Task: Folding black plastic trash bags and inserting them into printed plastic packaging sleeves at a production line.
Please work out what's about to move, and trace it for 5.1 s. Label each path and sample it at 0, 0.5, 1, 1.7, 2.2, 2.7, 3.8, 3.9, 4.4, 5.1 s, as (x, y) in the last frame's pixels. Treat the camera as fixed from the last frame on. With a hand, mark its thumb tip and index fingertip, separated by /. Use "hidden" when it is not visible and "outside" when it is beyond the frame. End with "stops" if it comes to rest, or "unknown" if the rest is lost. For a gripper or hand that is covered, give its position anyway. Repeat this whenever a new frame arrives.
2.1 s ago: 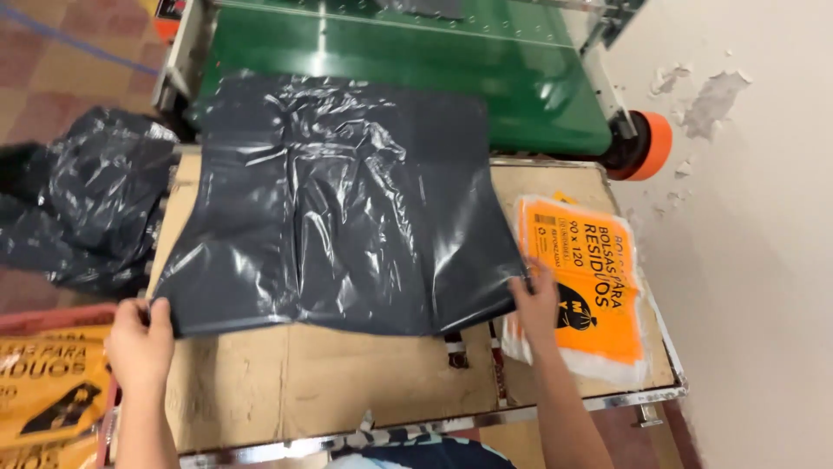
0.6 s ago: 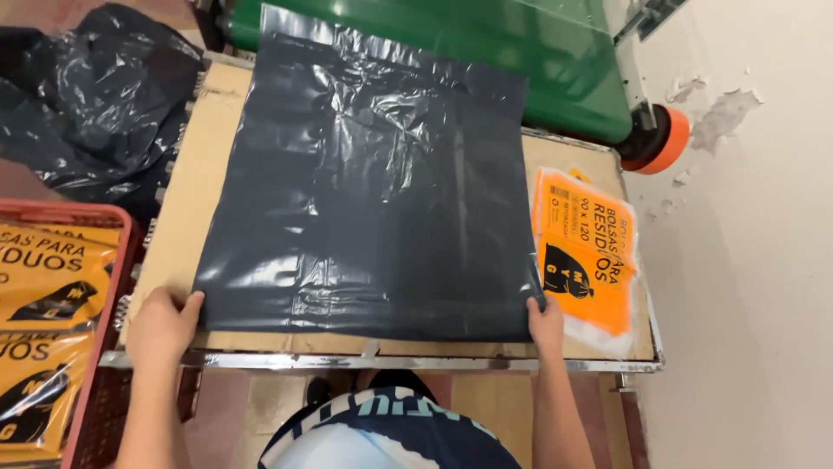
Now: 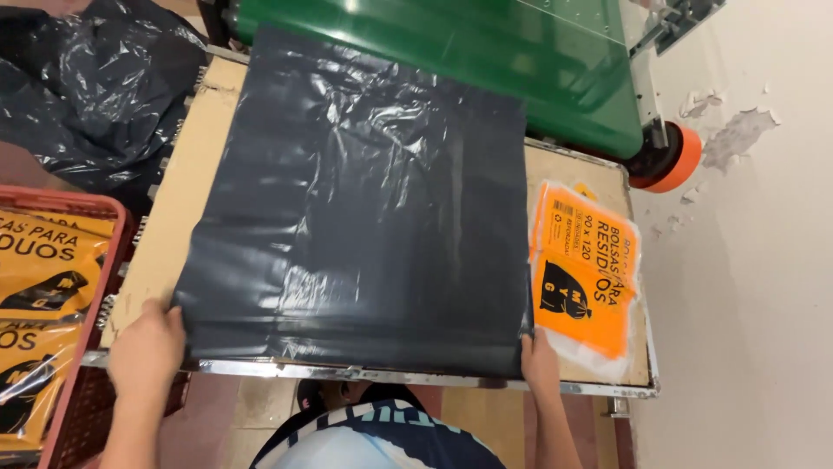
stack of black plastic trash bags: (368, 219) (364, 218) (365, 197) (365, 228) (360, 247) (379, 258) (347, 268) (344, 274) (348, 282) (356, 281)
left hand: (175, 309)/(161, 319) (326, 217)/(316, 183) (367, 165)/(361, 136) (285, 175)/(265, 180) (228, 152)/(223, 123) (272, 145)/(260, 135) (197, 323)/(215, 306) (217, 334)/(221, 316) (325, 312)/(318, 273) (263, 265)/(218, 229)
right hand: (526, 333)/(529, 336) (434, 237)/(447, 209) (490, 127)/(519, 132) (507, 214)/(506, 214) (518, 203)/(514, 188) (493, 180)/(494, 168) (520, 324)/(515, 326) (515, 334)/(510, 329) (391, 307)/(408, 265) (465, 258)/(495, 234)

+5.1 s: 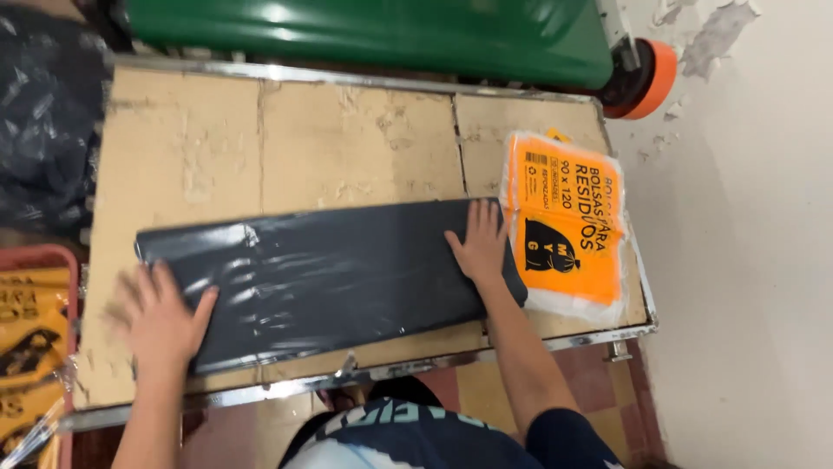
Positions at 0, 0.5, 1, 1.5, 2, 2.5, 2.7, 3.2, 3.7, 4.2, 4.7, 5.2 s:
stack of black plastic trash bags: (332, 284) (335, 290) (416, 279) (426, 282) (485, 312) (564, 407) (570, 407) (577, 409) (514, 294) (520, 163) (478, 327) (443, 289)
orange printed packaging sleeve: (562, 221) (562, 221) (562, 221) (562, 221) (562, 221) (562, 221) (565, 217) (572, 223) (545, 230) (336, 207) (313, 218) (303, 232)
left hand: (228, 290)/(172, 262) (284, 382)/(277, 382) (348, 259)/(342, 271) (384, 246)/(356, 236) (527, 279)/(522, 271) (537, 291)/(537, 282) (539, 291)/(539, 278) (557, 265)/(553, 270) (502, 269)/(497, 265) (359, 305)/(353, 289) (355, 282)/(352, 284) (338, 321)/(330, 324)
right hand: (442, 234)/(469, 204) (297, 385)/(301, 341) (447, 328)/(411, 322) (506, 287)/(509, 283) (531, 317)/(530, 315) (623, 446)/(611, 437) (629, 448)/(613, 437) (635, 448)/(624, 433) (557, 305)/(553, 292) (550, 194)/(553, 188) (551, 331)/(539, 320) (499, 299)/(498, 294)

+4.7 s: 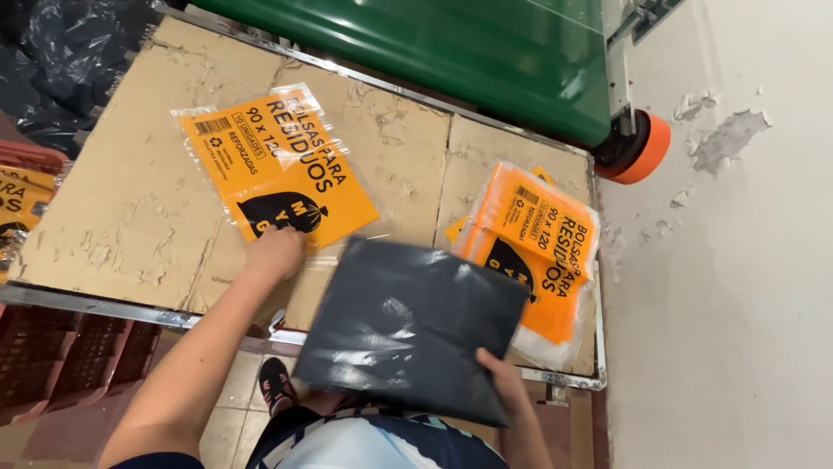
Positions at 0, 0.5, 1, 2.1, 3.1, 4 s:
stack of black plastic trash bags: (413, 328) (384, 276) (319, 288) (335, 278) (318, 231) outside
orange printed packaging sleeve: (277, 173) (261, 180) (260, 145) (271, 152) (314, 193) outside
left hand: (299, 244)/(298, 248) (271, 274)/(262, 276) (211, 233)/(209, 232) (247, 263)/(244, 262) (209, 250)/(203, 277) outside
right hand: (481, 347)/(477, 339) (435, 298)/(438, 297) (353, 356)/(374, 375) (368, 201)/(369, 204) (400, 188)/(397, 188) outside

